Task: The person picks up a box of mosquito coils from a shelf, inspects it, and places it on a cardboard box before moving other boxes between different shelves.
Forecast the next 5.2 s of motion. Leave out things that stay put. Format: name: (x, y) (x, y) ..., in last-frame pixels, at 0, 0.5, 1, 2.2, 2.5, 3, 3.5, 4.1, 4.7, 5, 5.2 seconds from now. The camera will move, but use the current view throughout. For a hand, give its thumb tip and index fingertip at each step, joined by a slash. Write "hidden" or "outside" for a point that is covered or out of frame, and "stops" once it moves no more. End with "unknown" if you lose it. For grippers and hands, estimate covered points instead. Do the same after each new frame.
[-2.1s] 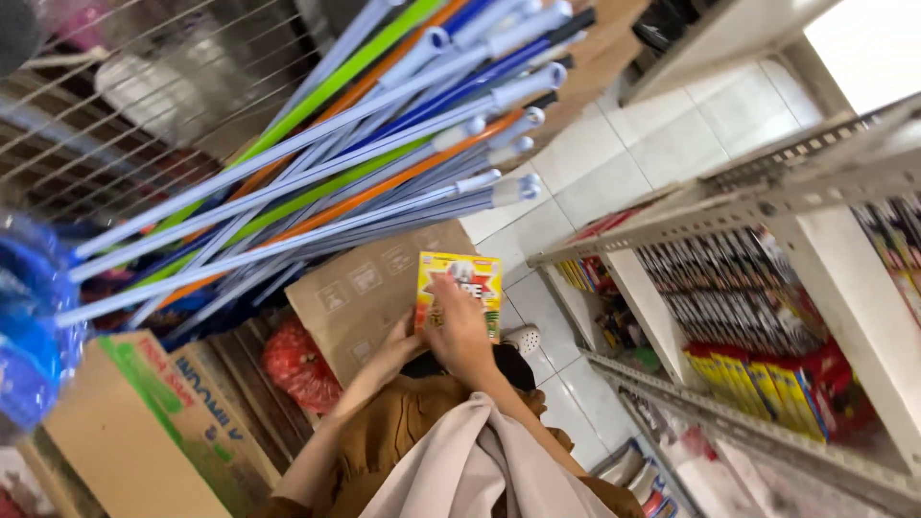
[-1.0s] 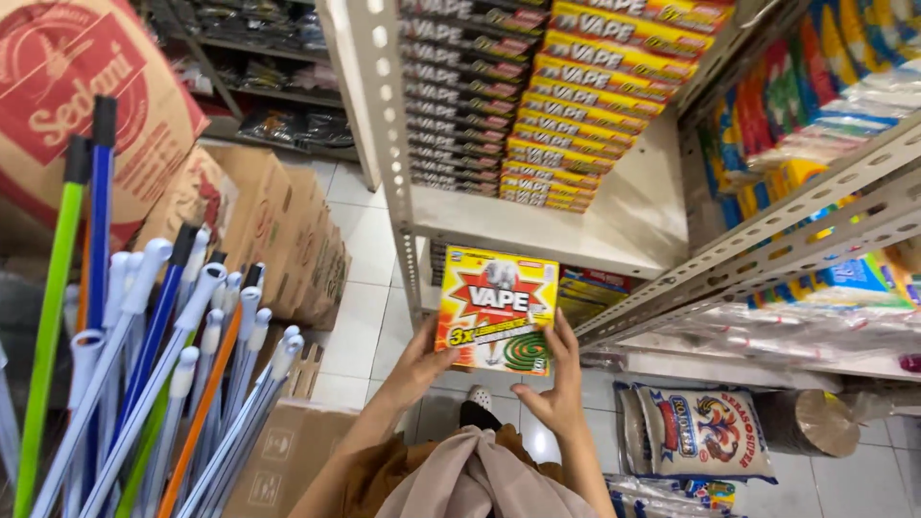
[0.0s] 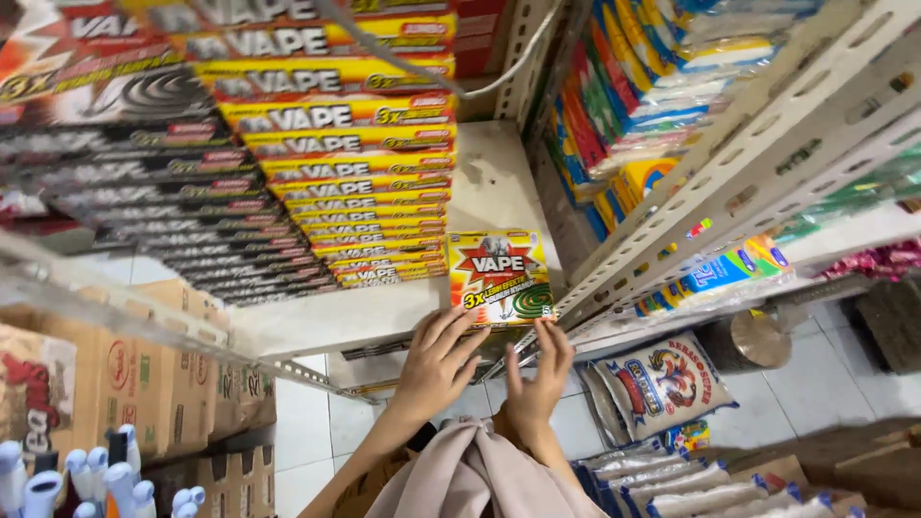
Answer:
yellow VAPE mosquito coil box: (499, 278) (431, 257) stops
yellow VAPE mosquito coil box: hidden hidden hidden hidden hidden outside outside outside outside outside (763, 367)
left hand: (477, 357)/(483, 330) (476, 333)/(482, 294) (480, 357)/(480, 311) (704, 512)/(724, 490) (705, 482)/(721, 456) (765, 461)/(779, 428) (917, 406)/outside outside outside (852, 364)/(848, 345) (682, 391)/(683, 363)
right hand: (509, 347)/(538, 323) (492, 329)/(523, 287) (497, 363)/(533, 319) outside outside (767, 456)/(781, 429) outside outside outside outside (872, 391)/(847, 328)

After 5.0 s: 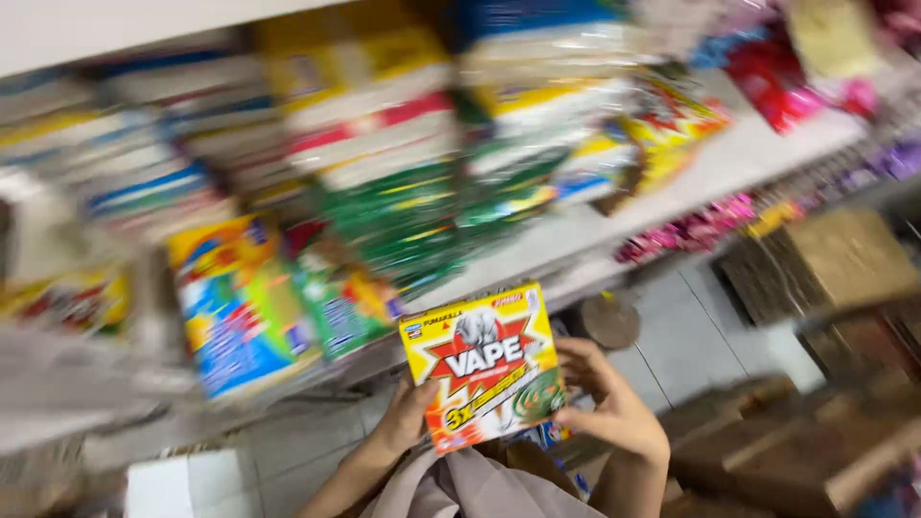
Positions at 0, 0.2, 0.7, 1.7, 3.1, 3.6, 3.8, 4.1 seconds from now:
yellow VAPE mosquito coil box: (482, 364) (276, 437) outside outside outside stops
left hand: (435, 382)/(460, 351) (244, 465)/(287, 415) outside outside outside outside outside (342, 499)/(359, 469)
right hand: (555, 415)/(555, 345) (382, 439)/(371, 367) outside outside/(89, 509) outside outside/(209, 486) (341, 464)/(340, 433) (480, 400)/(484, 376)

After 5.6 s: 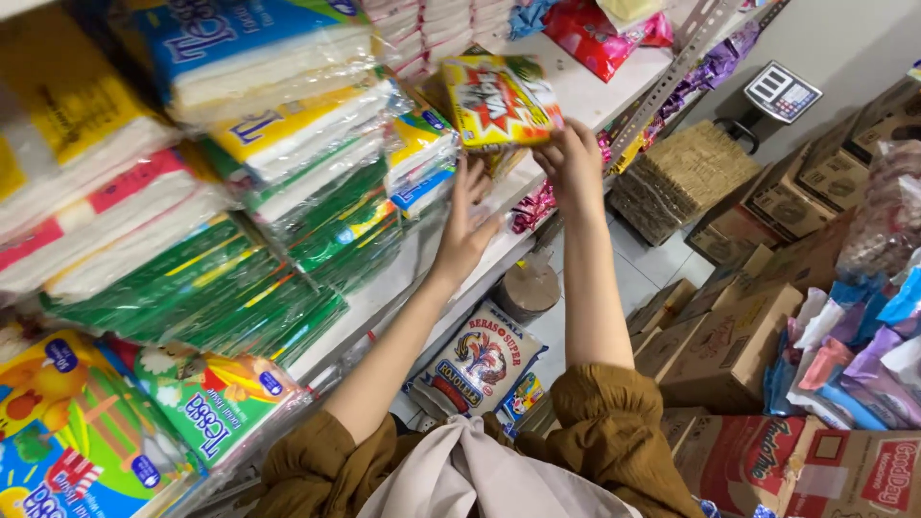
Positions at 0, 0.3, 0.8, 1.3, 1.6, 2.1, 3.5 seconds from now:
yellow VAPE mosquito coil box: (498, 101) (569, 180) (403, 316) outside outside outside outside
left hand: (500, 219)/(462, 159) (511, 275)/(492, 218) (360, 382)/(365, 351) outside outside outside outside
right hand: (561, 130)/(559, 121) (555, 247)/(554, 205) (443, 323)/(440, 293) outside outside outside outside

